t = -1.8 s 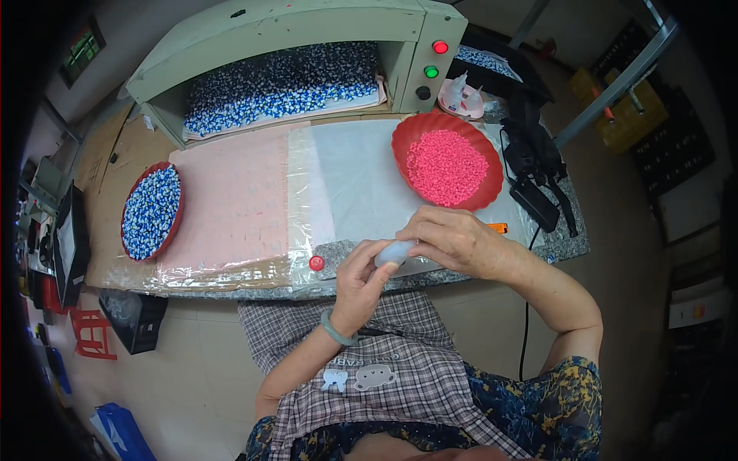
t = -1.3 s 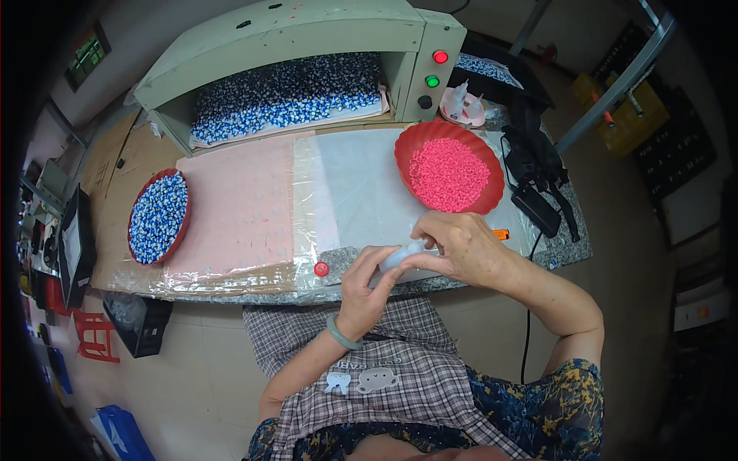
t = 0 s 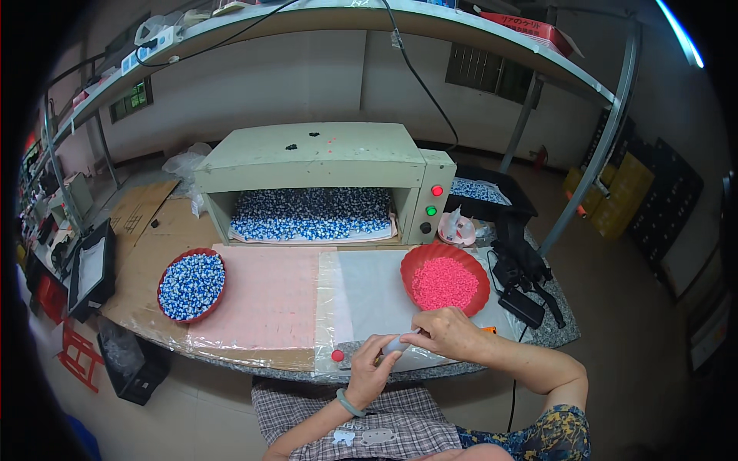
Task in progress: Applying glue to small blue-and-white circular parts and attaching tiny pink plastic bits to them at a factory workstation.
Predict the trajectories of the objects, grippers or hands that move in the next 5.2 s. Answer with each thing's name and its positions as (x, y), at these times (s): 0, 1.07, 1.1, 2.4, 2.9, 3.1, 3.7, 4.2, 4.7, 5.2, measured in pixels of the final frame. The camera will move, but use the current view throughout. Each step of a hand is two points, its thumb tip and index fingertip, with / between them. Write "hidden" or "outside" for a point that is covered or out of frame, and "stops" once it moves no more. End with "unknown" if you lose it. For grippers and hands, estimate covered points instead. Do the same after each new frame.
translucent plastic glue bottle: (394, 345) (396, 344) (396, 345) (395, 336) (397, 342) (399, 346) (397, 341) (397, 327) (469, 251) (469, 232)
left hand: (397, 354)/(396, 338) (397, 354)/(397, 339) (397, 354)/(396, 339) (392, 345)/(391, 324) (392, 347)/(399, 333) (393, 350)/(404, 336) (398, 349)/(399, 332) (397, 338)/(388, 310) (376, 354)/(373, 328) (299, 353)/(302, 342)
right hand: (404, 343)/(418, 329) (411, 345)/(408, 328) (411, 345)/(408, 329) (415, 334)/(409, 317) (410, 336)/(401, 323) (412, 344)/(403, 333) (408, 343)/(406, 330) (401, 338)/(403, 321) (469, 256)/(471, 252) (469, 237)/(476, 232)

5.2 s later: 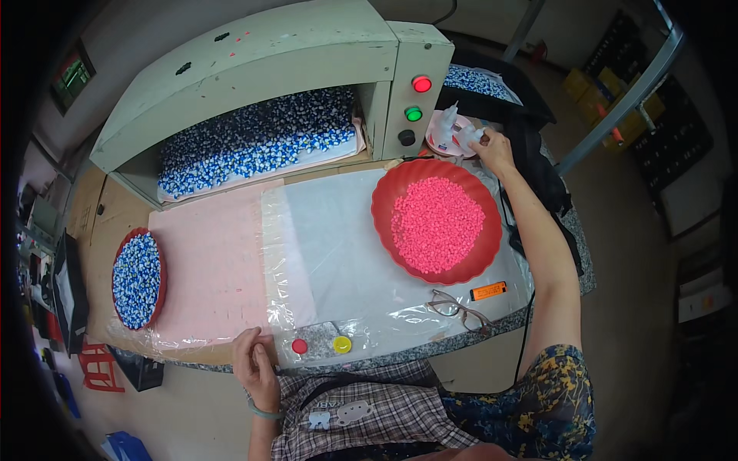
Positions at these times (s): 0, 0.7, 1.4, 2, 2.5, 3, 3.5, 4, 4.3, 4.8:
handful of blue-and-white parts: hidden hidden hidden hidden hidden hidden hidden (286, 247) (289, 260) (288, 264)
left hand: (258, 345)/(257, 331) (255, 348)/(254, 333) (249, 363)/(246, 349) (235, 349)/(238, 345) (228, 161)/(216, 144) (234, 108)/(223, 98) (224, 99)/(225, 93) (298, 259)/(297, 251) (295, 265)/(294, 255) (296, 268)/(296, 257)
right hand: (469, 144)/(479, 138) (488, 137)/(489, 144) (450, 219)/(430, 212) (438, 234)/(434, 231) (369, 275)/(359, 269) (416, 311)/(392, 301) (417, 310)/(398, 298) (443, 306)/(431, 299) (494, 278)/(489, 270) (468, 312)/(471, 302)

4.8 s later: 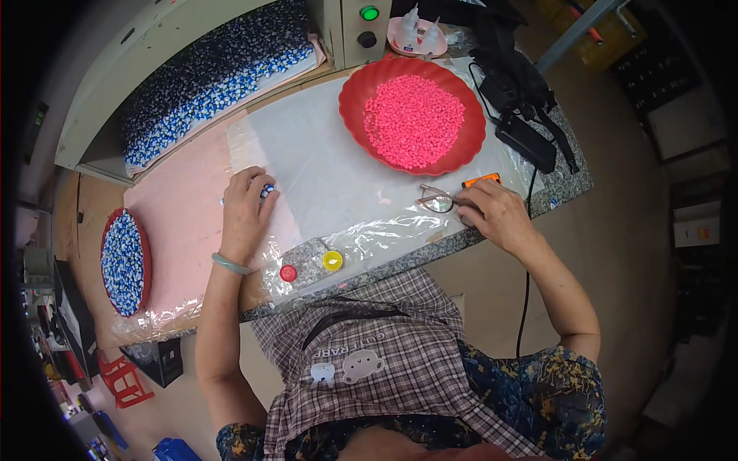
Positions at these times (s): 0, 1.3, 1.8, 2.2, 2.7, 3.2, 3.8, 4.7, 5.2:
brown-framed eyeglasses: (450, 204) (358, 345) (327, 358) (330, 409) hidden hidden hidden hidden hidden
red bowl of pink bits: (412, 116) (412, 116) (412, 116) (412, 116) (412, 116) (412, 116) (412, 116) (427, 112) (445, 117)
left hand: (272, 194)/(270, 182) (333, 329)/(333, 326) (276, 380)/(253, 369) outside outside unknown
right hand: (464, 209)/(465, 198) (399, 324)/(389, 334) (445, 315)/(458, 269) (550, 437)/(564, 414) (608, 399)/(620, 422) (614, 425)/(645, 400) (433, 150)/(433, 139) (413, 115)/(415, 104) (439, 93)/(441, 89)

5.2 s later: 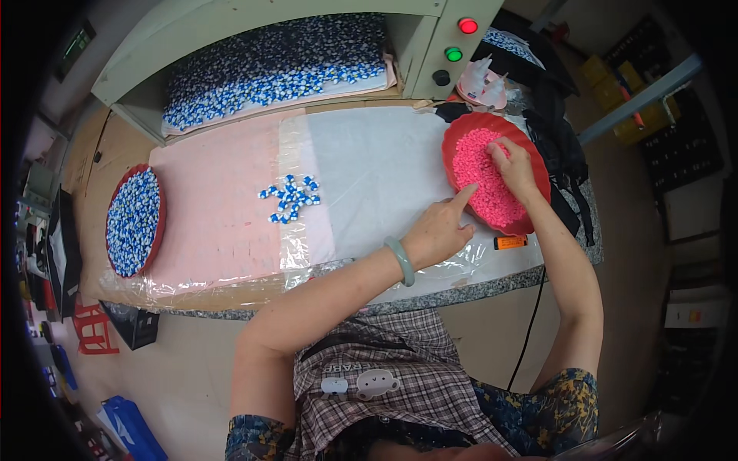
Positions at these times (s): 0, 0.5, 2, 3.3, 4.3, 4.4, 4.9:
handful of tiny pink bits: hidden (477, 164) (395, 195) stops
single blue-and-white part: hidden hidden hidden (302, 231) (317, 327) (296, 344) hidden
left hand: (471, 228)/(468, 190) (294, 228)/(294, 203) (299, 211)/(299, 201) (295, 238)/(302, 219) (313, 332)/(325, 317) (289, 348)/(300, 341) (297, 378)/(303, 372)
right hand: (491, 146)/(493, 142) (471, 137)/(465, 146) (397, 180)/(392, 171) (411, 224)/(404, 220) (410, 224)/(409, 220) (409, 223)/(408, 219) (420, 220)/(416, 217)

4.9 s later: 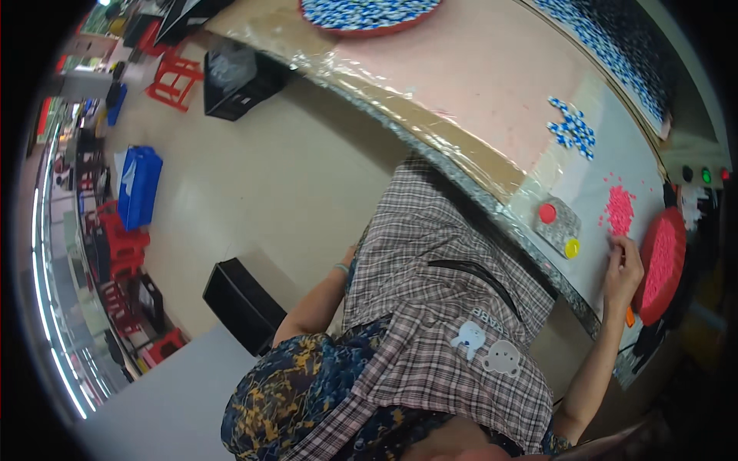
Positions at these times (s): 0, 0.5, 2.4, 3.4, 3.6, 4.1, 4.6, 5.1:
single blue-and-white part: hidden hidden hidden (556, 230) (569, 224) (567, 208) (564, 211) (574, 257)
left hand: (364, 247)/(373, 246) (353, 209)/(362, 205) (359, 186)/(368, 188) (554, 238)/(565, 230) (564, 231)/(575, 216) (559, 213)/(574, 203) (561, 209)/(570, 206) (571, 263)/(580, 256)
right hand: (619, 246)/(618, 240) (640, 222)/(643, 210) (501, 334)/(502, 337) (602, 233)/(607, 232) (602, 239)/(609, 238) (603, 241)/(607, 238) (600, 250)/(606, 248) (582, 269)/(594, 264)

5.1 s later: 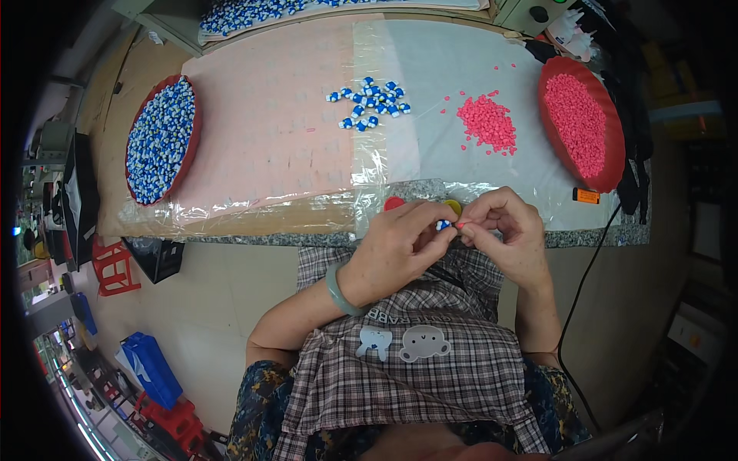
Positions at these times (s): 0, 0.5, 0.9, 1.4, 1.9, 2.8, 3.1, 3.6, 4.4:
single blue-and-white part: (444, 226) (435, 228) (437, 230) (408, 205) (418, 233) (424, 237) (433, 234) (439, 229) (437, 227)
single tiny pink bit: (460, 226) (452, 228) (455, 231) (474, 217) hidden hidden (471, 218) (448, 235) (444, 231)
left hand: (446, 233)/(450, 219) (441, 229)/(445, 222) (446, 233)/(448, 226) (414, 211)/(419, 201) (419, 239)/(433, 224) (419, 246)/(430, 228) (425, 244)/(435, 224) (433, 241)/(436, 221) (432, 240)/(434, 220)
right hand: (464, 226)/(473, 212) (455, 230)/(457, 220) (457, 234)/(461, 226) (477, 216)/(478, 215) (468, 214)/(469, 218) (468, 216)/(467, 218) (473, 215)/(474, 219) (450, 233)/(450, 234) (445, 229)/(446, 230)

